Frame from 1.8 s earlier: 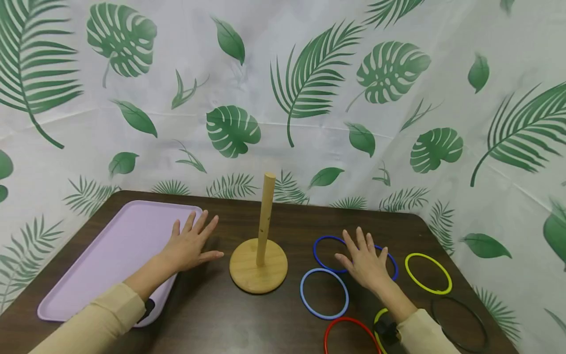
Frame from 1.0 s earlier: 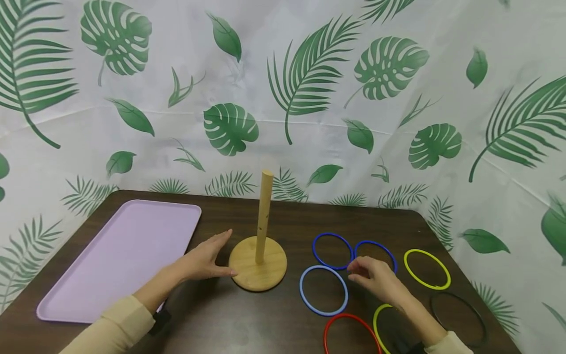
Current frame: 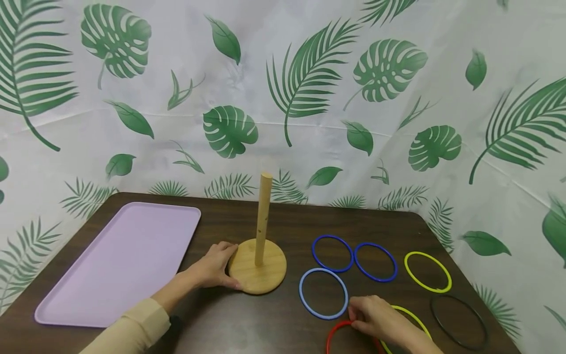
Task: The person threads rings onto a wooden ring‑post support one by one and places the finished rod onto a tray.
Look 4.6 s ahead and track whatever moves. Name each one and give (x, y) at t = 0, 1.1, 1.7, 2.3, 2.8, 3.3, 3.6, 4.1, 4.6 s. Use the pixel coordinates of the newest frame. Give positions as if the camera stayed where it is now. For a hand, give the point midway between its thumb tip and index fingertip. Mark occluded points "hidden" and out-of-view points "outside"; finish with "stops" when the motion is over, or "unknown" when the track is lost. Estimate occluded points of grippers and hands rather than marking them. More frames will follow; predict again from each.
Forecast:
red ring: (355, 345) (289, 201) (264, 222) (262, 264) (258, 264) stops
right hand: (354, 322) (315, 196) (288, 215) (283, 249) (277, 252) (276, 252) (282, 250) (312, 251) (321, 265)

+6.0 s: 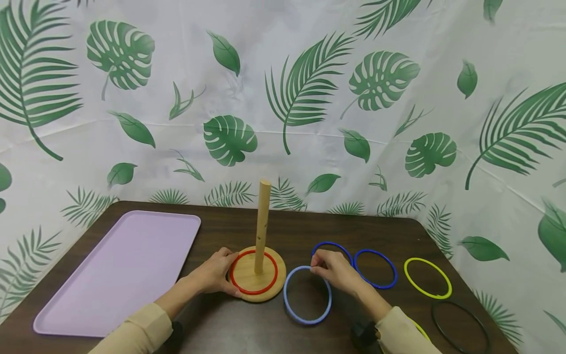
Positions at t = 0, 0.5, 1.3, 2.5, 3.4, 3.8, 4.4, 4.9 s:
light blue ring: (308, 295) (304, 246) (284, 201) (256, 269) stops
right hand: (315, 269) (321, 233) (304, 196) (279, 256) (276, 257) (275, 256) (276, 256) (302, 244)

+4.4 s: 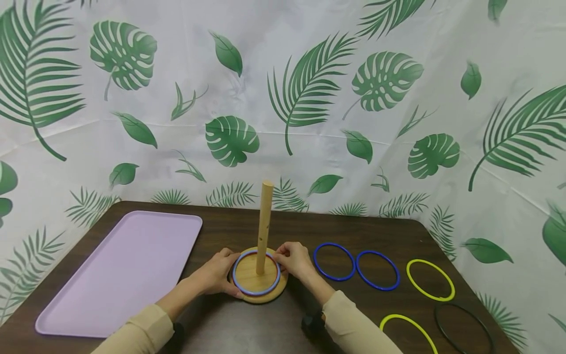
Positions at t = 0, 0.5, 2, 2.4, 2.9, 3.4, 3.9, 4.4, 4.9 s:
dark blue ring: (334, 262) (334, 262) (334, 266) (324, 264) (319, 248) (312, 220) (296, 203) (272, 203) (263, 244)
right hand: (278, 256) (304, 245) (337, 247) (336, 250) (336, 236) (327, 212) (311, 192) (290, 192) (281, 228)

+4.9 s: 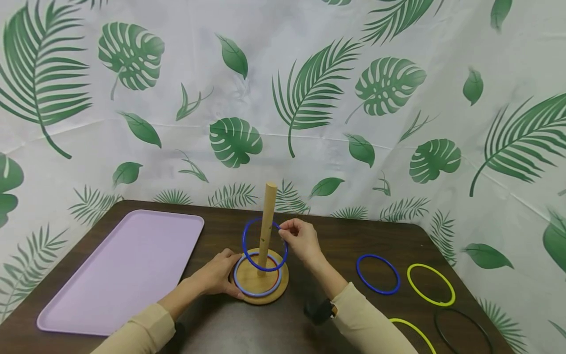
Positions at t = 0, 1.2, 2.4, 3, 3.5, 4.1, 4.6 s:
dark blue ring: (265, 245) (259, 273) stops
right hand: (283, 230) (275, 255) (277, 252) (299, 251) (334, 260) (371, 284) (386, 302)

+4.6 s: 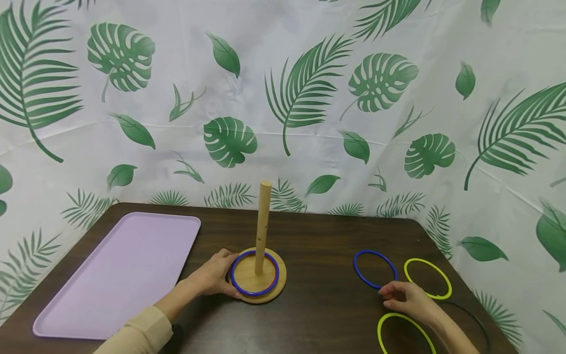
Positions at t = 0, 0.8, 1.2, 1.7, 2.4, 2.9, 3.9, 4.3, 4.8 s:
yellow ring: (407, 341) (398, 340) (388, 338) (373, 324) (336, 257) (308, 228) (267, 206) (265, 216) (259, 259)
right hand: (383, 298) (390, 314) (388, 314) (375, 295) (352, 236) (327, 205) (288, 185) (284, 198) (276, 238)

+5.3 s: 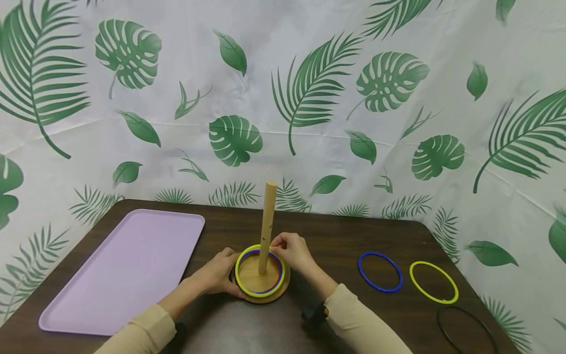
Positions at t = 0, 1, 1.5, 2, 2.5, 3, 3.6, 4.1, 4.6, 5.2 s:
dark blue ring: (381, 272) (381, 272) (381, 272) (381, 272) (381, 272) (381, 272) (381, 272) (381, 272) (375, 273) (365, 269)
right hand: (275, 248) (274, 251) (276, 248) (307, 241) (351, 239) (381, 246) (388, 254) (389, 257) (388, 260) (379, 254)

